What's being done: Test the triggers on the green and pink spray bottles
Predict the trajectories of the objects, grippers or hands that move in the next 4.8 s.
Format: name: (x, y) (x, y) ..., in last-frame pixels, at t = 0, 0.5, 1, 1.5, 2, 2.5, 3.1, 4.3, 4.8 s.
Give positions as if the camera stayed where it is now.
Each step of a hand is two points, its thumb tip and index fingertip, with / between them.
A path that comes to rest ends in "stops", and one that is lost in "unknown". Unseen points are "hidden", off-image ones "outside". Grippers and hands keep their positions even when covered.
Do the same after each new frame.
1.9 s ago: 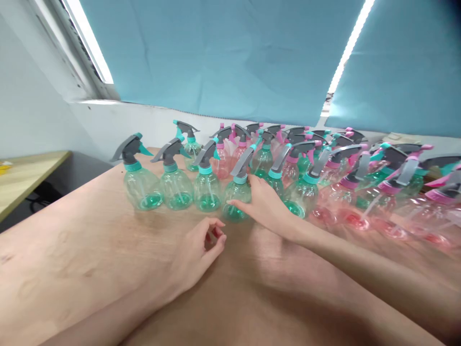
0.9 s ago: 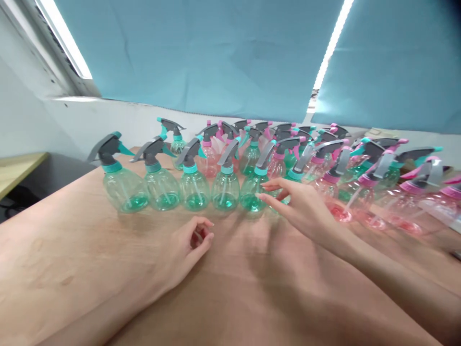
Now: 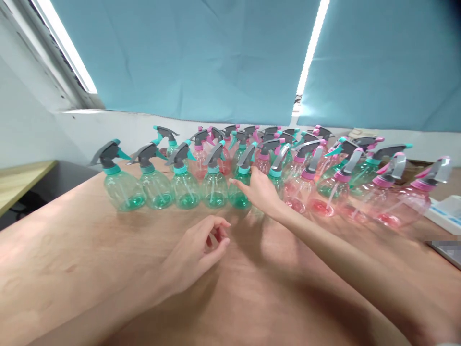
green spray bottle with grey trigger head: (241, 182) (243, 187) (248, 219) (256, 246) (254, 248) (264, 229) (266, 226) stops
left hand: (225, 239)/(229, 233) (223, 230)/(223, 224) (243, 212)/(233, 196) (267, 216)/(259, 197) (259, 217)/(265, 203) (267, 213)/(280, 196) (267, 212)/(276, 198) stops
right hand: (234, 180)/(246, 173) (236, 186)/(248, 183) (243, 217)/(252, 208) (235, 256)/(251, 232) (260, 277)/(253, 227) (282, 270)/(267, 229) unknown

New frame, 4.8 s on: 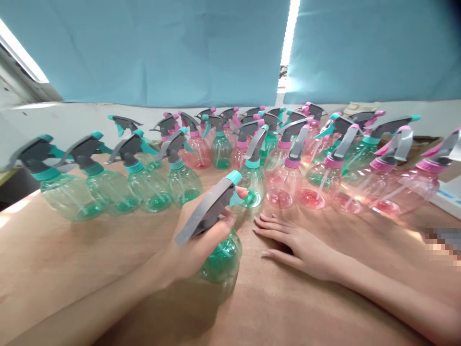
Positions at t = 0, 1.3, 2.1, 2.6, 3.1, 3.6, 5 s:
left hand: (231, 221)/(244, 197) (225, 221)/(239, 204) (228, 214)/(238, 197) (227, 215)/(237, 196) (227, 214)/(239, 204) (228, 214)/(239, 208) (224, 219)/(232, 211)

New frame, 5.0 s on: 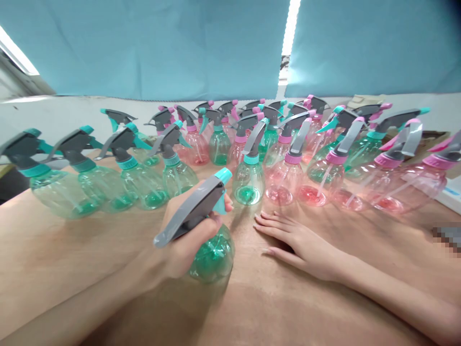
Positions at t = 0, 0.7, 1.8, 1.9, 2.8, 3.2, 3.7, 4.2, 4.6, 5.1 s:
left hand: (219, 219)/(228, 210) (222, 213)/(231, 185) (221, 212)/(234, 196) (222, 212)/(235, 190) (218, 217)/(234, 201) (221, 217)/(235, 192) (221, 216)/(237, 191) (221, 216)/(238, 193) (220, 217)/(237, 191) (219, 218)/(234, 192)

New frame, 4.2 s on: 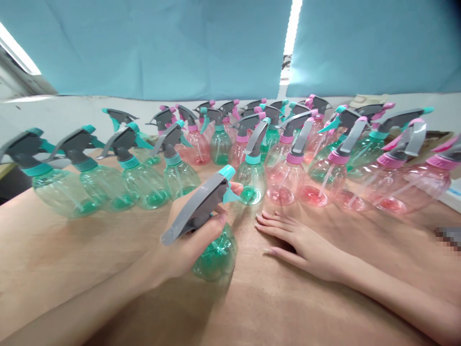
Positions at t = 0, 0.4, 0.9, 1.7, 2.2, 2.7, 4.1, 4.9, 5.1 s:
green spray bottle with grey trigger head: (214, 242) (214, 242) (214, 242) (213, 243) (215, 241) (216, 241) (216, 181) (214, 173) (214, 173)
left hand: (223, 215)/(240, 192) (222, 217)/(240, 191) (221, 217)/(236, 191) (221, 218)/(231, 208) (226, 210)/(237, 185) (233, 203)/(234, 191) (186, 248)/(197, 239) (193, 251)/(202, 243) (197, 250)/(207, 243)
right hand: (268, 255)/(254, 227) (267, 254)/(253, 226) (268, 255)/(254, 227) (268, 256)/(254, 226) (265, 257)/(254, 228) (222, 288)/(224, 219) (205, 187)/(220, 157) (204, 190)/(219, 155) (222, 192)/(230, 177)

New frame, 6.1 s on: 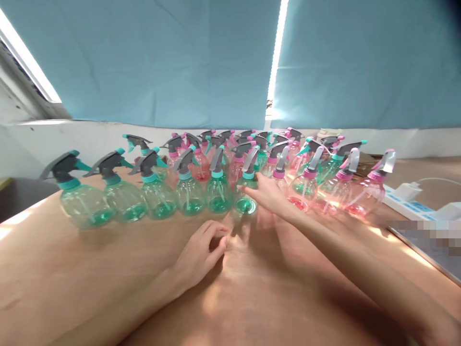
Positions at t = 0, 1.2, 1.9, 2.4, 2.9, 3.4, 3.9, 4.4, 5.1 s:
green spray bottle with grey trigger head: (247, 187) (247, 258) (251, 239) (253, 228) (252, 227) (252, 224) (251, 224) (251, 221) (253, 220)
left hand: (223, 237)/(228, 235) (254, 223)/(262, 206) unknown
right hand: (241, 186)/(249, 184) (261, 285)/(251, 239) (269, 267)/(256, 233) (269, 264)/(257, 233) unknown

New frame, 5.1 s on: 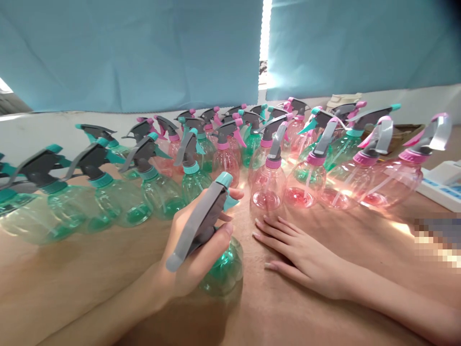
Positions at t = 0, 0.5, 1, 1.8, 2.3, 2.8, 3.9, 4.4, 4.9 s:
left hand: (228, 229)/(241, 197) (229, 229)/(244, 197) (228, 231)/(242, 205) (229, 216)/(236, 193) (230, 219)/(237, 192) (230, 220)/(237, 193) (227, 227)/(234, 212) (225, 227)/(229, 219) (228, 220)/(238, 197)
right hand: (269, 268)/(252, 234) (269, 278)/(253, 234) (269, 274)/(254, 234) (269, 272)/(254, 234) (268, 270)/(254, 235) stops

